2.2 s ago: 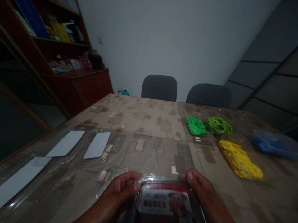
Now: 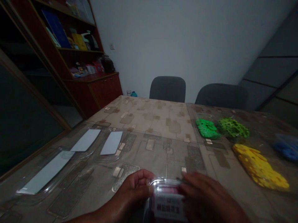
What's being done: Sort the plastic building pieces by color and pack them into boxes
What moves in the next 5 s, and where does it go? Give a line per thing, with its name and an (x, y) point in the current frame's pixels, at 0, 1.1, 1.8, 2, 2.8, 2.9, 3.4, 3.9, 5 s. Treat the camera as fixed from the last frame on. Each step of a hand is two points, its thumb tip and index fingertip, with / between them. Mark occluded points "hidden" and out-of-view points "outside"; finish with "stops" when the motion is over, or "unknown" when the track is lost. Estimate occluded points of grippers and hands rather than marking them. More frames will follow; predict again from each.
clear plastic box of red building pieces: (173, 212) (174, 194) (175, 181) (173, 181) (176, 178) (176, 177) (180, 177) (178, 175) (175, 180)
clear plastic lid with printed peanut label: (174, 210) (174, 188) (176, 173) (175, 173) (176, 170) (176, 170) (179, 169) (178, 167) (175, 172)
left hand: (158, 188)/(155, 184) (162, 214)/(177, 195) (163, 189)/(177, 179) (161, 198)/(176, 181) (162, 198)/(174, 173) (161, 197)/(173, 172) (159, 191)/(172, 172) (163, 194)/(172, 168) (157, 157)/(153, 151)
right hand: (191, 202)/(181, 183) (184, 205)/(177, 183) (184, 196)/(176, 183) (185, 195)/(175, 183) (184, 192)/(176, 180) (185, 191)/(176, 179) (210, 173)/(200, 161) (205, 174)/(196, 173) (202, 174)/(202, 188)

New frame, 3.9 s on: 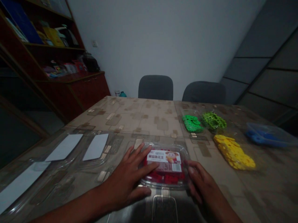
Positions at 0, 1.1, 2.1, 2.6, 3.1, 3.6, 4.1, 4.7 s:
clear plastic box of red building pieces: (164, 170) (161, 175) (162, 171) (164, 174) (168, 178) stops
clear plastic lid with printed peanut label: (164, 162) (161, 168) (164, 139) (166, 139) (171, 139) (177, 143) (174, 146) (174, 152)
left hand: (150, 190)/(158, 164) (143, 155)/(140, 149) (148, 194)/(136, 139) (146, 202)/(136, 140) (147, 208)/(142, 142) (150, 209)/(148, 143) (152, 205)/(148, 143) (153, 206)/(147, 145)
right hand: (188, 165)/(182, 166) (186, 166)/(187, 179) (179, 134)/(177, 135) (176, 141)/(171, 139) (179, 146)/(176, 145) (186, 148)/(180, 149) (183, 151)/(187, 161) (185, 160)/(176, 156)

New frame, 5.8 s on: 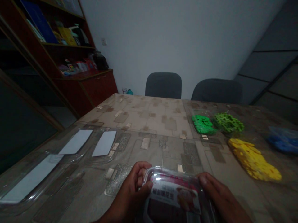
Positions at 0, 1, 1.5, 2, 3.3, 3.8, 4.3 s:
clear plastic box of red building pieces: (174, 207) (171, 209) (169, 208) (168, 207) (166, 209) (167, 207) (167, 210)
clear plastic lid with printed peanut label: (174, 203) (171, 212) (169, 211) (168, 206) (166, 206) stops
left hand: (157, 180)/(151, 172) (150, 178)/(141, 188) (148, 175)/(141, 186) (150, 173)/(142, 181) (160, 166)/(151, 178) (157, 168)/(153, 179) (158, 165)/(149, 178)

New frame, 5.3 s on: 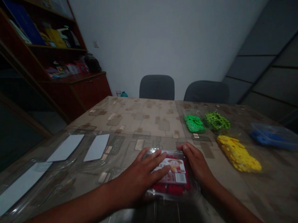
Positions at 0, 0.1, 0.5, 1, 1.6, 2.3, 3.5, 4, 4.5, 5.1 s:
left hand: (152, 195)/(170, 167) (153, 194)/(171, 167) (153, 202)/(170, 169) (163, 207)/(180, 174) (154, 203)/(181, 170) (144, 200)/(150, 155) (149, 196)/(153, 158) (149, 190)/(155, 160) (153, 195)/(159, 158) (155, 191)/(159, 158)
right hand: (183, 144)/(178, 150) (188, 150)/(183, 152) (198, 197)/(192, 188) (197, 196)/(189, 186) (197, 195)/(184, 162) (194, 194)/(184, 164) (188, 208)/(181, 162) (189, 208)/(181, 161) (187, 193)/(176, 164) (188, 196)/(178, 164)

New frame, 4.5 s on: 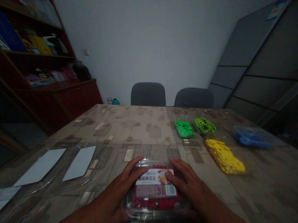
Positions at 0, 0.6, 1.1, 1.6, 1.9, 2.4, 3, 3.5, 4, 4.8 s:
clear plastic box of red building pieces: (156, 191) (157, 191) (161, 191) (160, 191) (160, 191) (161, 190) (159, 188) (159, 190) (158, 199) (158, 197)
clear plastic lid with printed peanut label: (156, 183) (157, 183) (160, 182) (160, 183) (160, 182) (160, 182) (159, 180) (160, 189) (158, 203) (158, 198)
left hand: (142, 212)/(148, 169) (144, 207)/(148, 169) (145, 203)/(147, 166) (144, 198)/(154, 177) outside/(155, 183) (142, 220)/(155, 182) (145, 189)/(134, 159) (141, 170)/(135, 174) (136, 185)/(129, 190) (142, 175)/(142, 176)
right hand: (179, 205)/(165, 174) (179, 209)/(168, 174) (178, 208)/(170, 174) (178, 219)/(169, 175) (181, 222)/(171, 174) (181, 214)/(170, 177) (182, 178)/(180, 164) (183, 182)/(183, 166) (178, 161)/(179, 175) (176, 159)/(180, 175)

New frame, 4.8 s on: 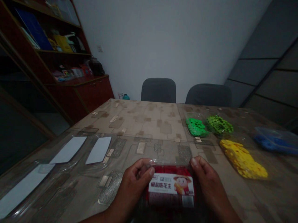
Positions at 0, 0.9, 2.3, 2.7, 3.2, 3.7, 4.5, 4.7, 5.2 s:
left hand: (156, 167)/(154, 168) (154, 172)/(151, 178) (156, 164)/(154, 168) (156, 164)/(153, 169) (156, 165)/(155, 169) stops
right hand: (190, 156)/(193, 172) (186, 161)/(191, 177) (186, 154)/(185, 167) (195, 166)/(195, 181) (193, 166)/(195, 178) (193, 164)/(192, 177) (194, 164)/(190, 172) (191, 160)/(189, 170) (190, 159)/(193, 171)

